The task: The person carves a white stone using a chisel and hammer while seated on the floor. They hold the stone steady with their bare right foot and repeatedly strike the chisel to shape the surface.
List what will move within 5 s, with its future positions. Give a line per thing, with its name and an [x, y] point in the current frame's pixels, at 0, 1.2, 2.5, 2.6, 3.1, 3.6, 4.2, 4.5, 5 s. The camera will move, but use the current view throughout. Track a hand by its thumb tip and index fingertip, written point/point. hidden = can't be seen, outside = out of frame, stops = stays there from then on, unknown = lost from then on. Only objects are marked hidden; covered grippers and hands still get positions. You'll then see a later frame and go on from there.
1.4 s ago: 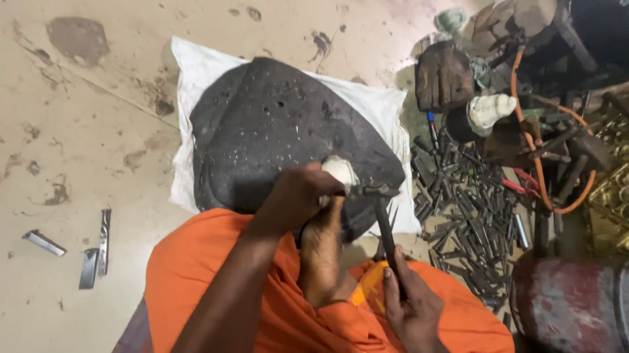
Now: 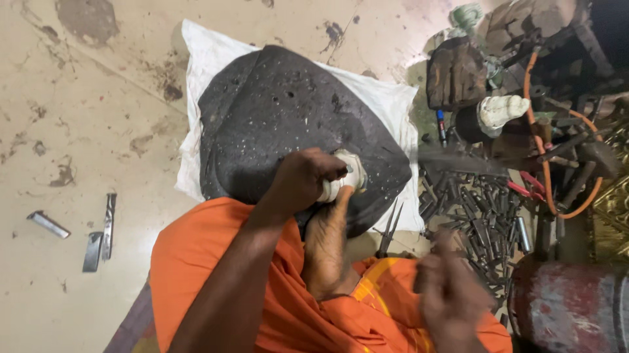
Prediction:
dark-handled hammer: [444, 201] [420, 189] [376, 151] [386, 150] [386, 154] [455, 135] [456, 160] [416, 176] [479, 189]
small metal chisel: [342, 171] [304, 151] [327, 143] [328, 147] [338, 155] [342, 162] [346, 164] [346, 165] [348, 171]
left hand: [335, 176]/[343, 169] [305, 155]/[308, 157] [328, 155]/[330, 151] [327, 157]/[331, 153] [330, 157]/[333, 158] [337, 160]/[339, 156] [346, 160]/[343, 160] [351, 166]/[342, 169] [336, 173]/[350, 167]
right hand: [430, 252]/[444, 224] [391, 211]/[397, 208] [361, 175]/[373, 176] [371, 175]/[380, 175] [419, 196]/[418, 157] [436, 201]/[443, 160] [440, 225]/[448, 190] [430, 236]/[437, 204] [432, 246]/[447, 213]

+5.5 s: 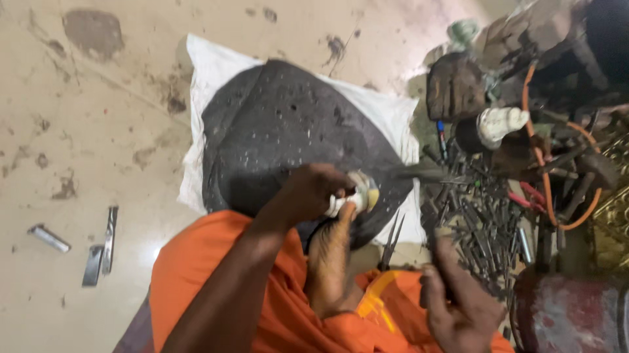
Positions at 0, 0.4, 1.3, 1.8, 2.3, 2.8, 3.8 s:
dark-handled hammer: [430, 216] [425, 249] [491, 180] [395, 206] [487, 210] [431, 225] [387, 169]
small metal chisel: [345, 191] [346, 194] [339, 175] [347, 178] [347, 183] [347, 190] [331, 167]
left hand: [343, 196]/[351, 186] [341, 198]/[354, 192] [332, 180]/[337, 178] [339, 179]/[350, 176] [339, 187]/[351, 179] [341, 198]/[353, 188] [327, 179]/[324, 172]
right hand: [424, 274]/[437, 247] [417, 288]/[429, 266] [459, 251]/[481, 216] [419, 255]/[432, 219] [434, 263]/[454, 230] [414, 278]/[427, 252] [365, 185]/[379, 185]

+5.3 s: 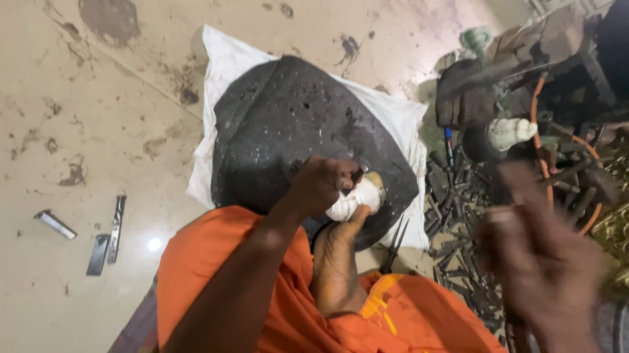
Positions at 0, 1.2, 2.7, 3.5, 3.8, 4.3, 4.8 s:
dark-handled hammer: [506, 162] [428, 211] [417, 150] [482, 173] [445, 219] [398, 219] [484, 276]
small metal chisel: [354, 178] [354, 189] [339, 169] [339, 168] [342, 172] [351, 188] [351, 197]
left hand: [352, 177]/[351, 174] [356, 189]/[359, 184] [334, 172]/[340, 171] [339, 176]/[346, 167] [342, 178]/[343, 174] [347, 192]/[354, 186] [352, 201]/[356, 192]
right hand: [496, 225]/[496, 185] [440, 272]/[454, 239] [459, 190]/[451, 160] [468, 242]/[483, 203] [446, 270]/[458, 231] [434, 277]/[441, 243] [443, 292]/[453, 267]

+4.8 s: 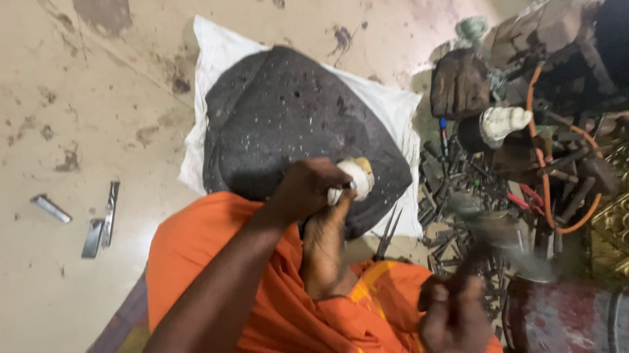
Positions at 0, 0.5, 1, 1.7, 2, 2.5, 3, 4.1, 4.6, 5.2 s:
dark-handled hammer: [474, 260] [427, 223] [383, 168] [392, 157] [397, 159] [433, 137] [385, 191] [425, 168] [416, 152] [400, 182]
small metal chisel: [343, 184] [336, 181] [323, 160] [311, 141] [335, 158] [343, 160] [339, 166] [330, 156] [335, 159] [344, 165]
left hand: [343, 189]/[348, 180] [336, 187]/[341, 174] [326, 167]/[326, 162] [317, 149]/[322, 141] [331, 165]/[335, 159] [339, 165]/[339, 163] [345, 163]/[347, 162] [339, 161]/[336, 164] [338, 162]/[340, 168] [348, 166]/[350, 161]
right hand: [434, 277]/[444, 252] [412, 258]/[424, 240] [366, 184]/[370, 170] [383, 184]/[393, 174] [418, 207]/[419, 175] [457, 211]/[456, 174] [434, 241]/[434, 206] [443, 233]/[450, 191] [448, 221]/[451, 181] [440, 245]/[446, 208]

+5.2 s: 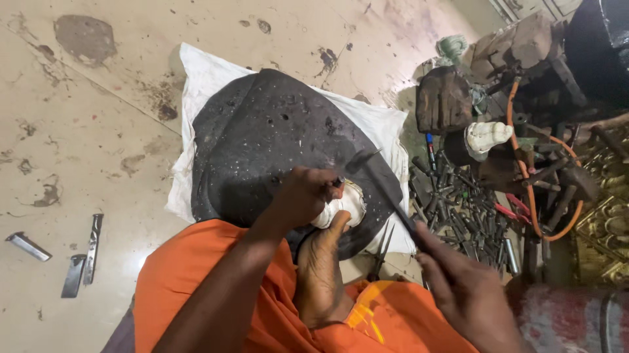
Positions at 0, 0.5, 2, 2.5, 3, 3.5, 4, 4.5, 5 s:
dark-handled hammer: [391, 201] [409, 208] [395, 254] [439, 228] [484, 192] [408, 219] [396, 245] [373, 206] [360, 174]
small metal chisel: [334, 185] [337, 192] [339, 217] [312, 166] [333, 185] [338, 198] [340, 207] [309, 179] [313, 185]
left hand: [339, 186]/[340, 181] [344, 193]/[332, 193] [338, 225]/[347, 214] [318, 170]/[320, 169] [335, 191]/[337, 188] [339, 198]/[342, 193] [336, 212]/[341, 206] [315, 185]/[312, 183] [319, 190]/[315, 187]
right hand: [433, 263]/[437, 226] [441, 273]/[452, 238] [407, 301]/[416, 282] [427, 277]/[442, 254] [448, 253]/[460, 214] [416, 271]/[426, 241] [415, 283]/[427, 257] [358, 214]/[364, 193] [355, 190]/[358, 189]

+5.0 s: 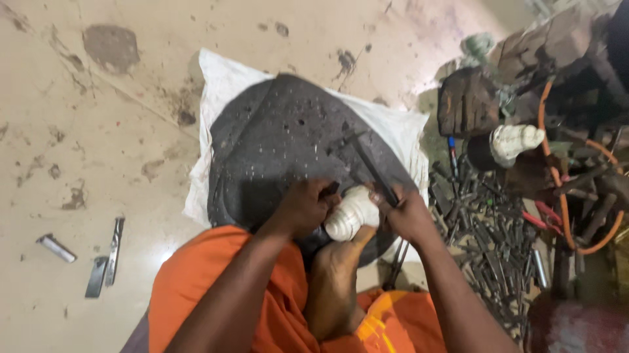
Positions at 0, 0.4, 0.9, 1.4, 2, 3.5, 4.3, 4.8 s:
dark-handled hammer: [377, 179] [373, 179] [408, 194] [417, 211] [398, 230] [397, 277] [435, 254] [387, 252]
small metal chisel: [329, 190] [326, 191] [335, 179] [344, 192] [349, 199] [362, 223] [343, 193] [349, 209]
left hand: [335, 196]/[331, 193] [335, 198]/[331, 196] [343, 187]/[343, 182] [346, 198]/[349, 196] [344, 206]/[353, 198] [345, 235]/[364, 226] [342, 195]/[347, 189] [345, 226]/[360, 209]
right hand: [371, 196]/[375, 195] [369, 197]/[372, 189] [404, 217]/[403, 211] [436, 269]/[442, 225] [431, 296]/[435, 264] [405, 327]/[410, 313] [420, 305]/[436, 280] [423, 312]/[425, 289]

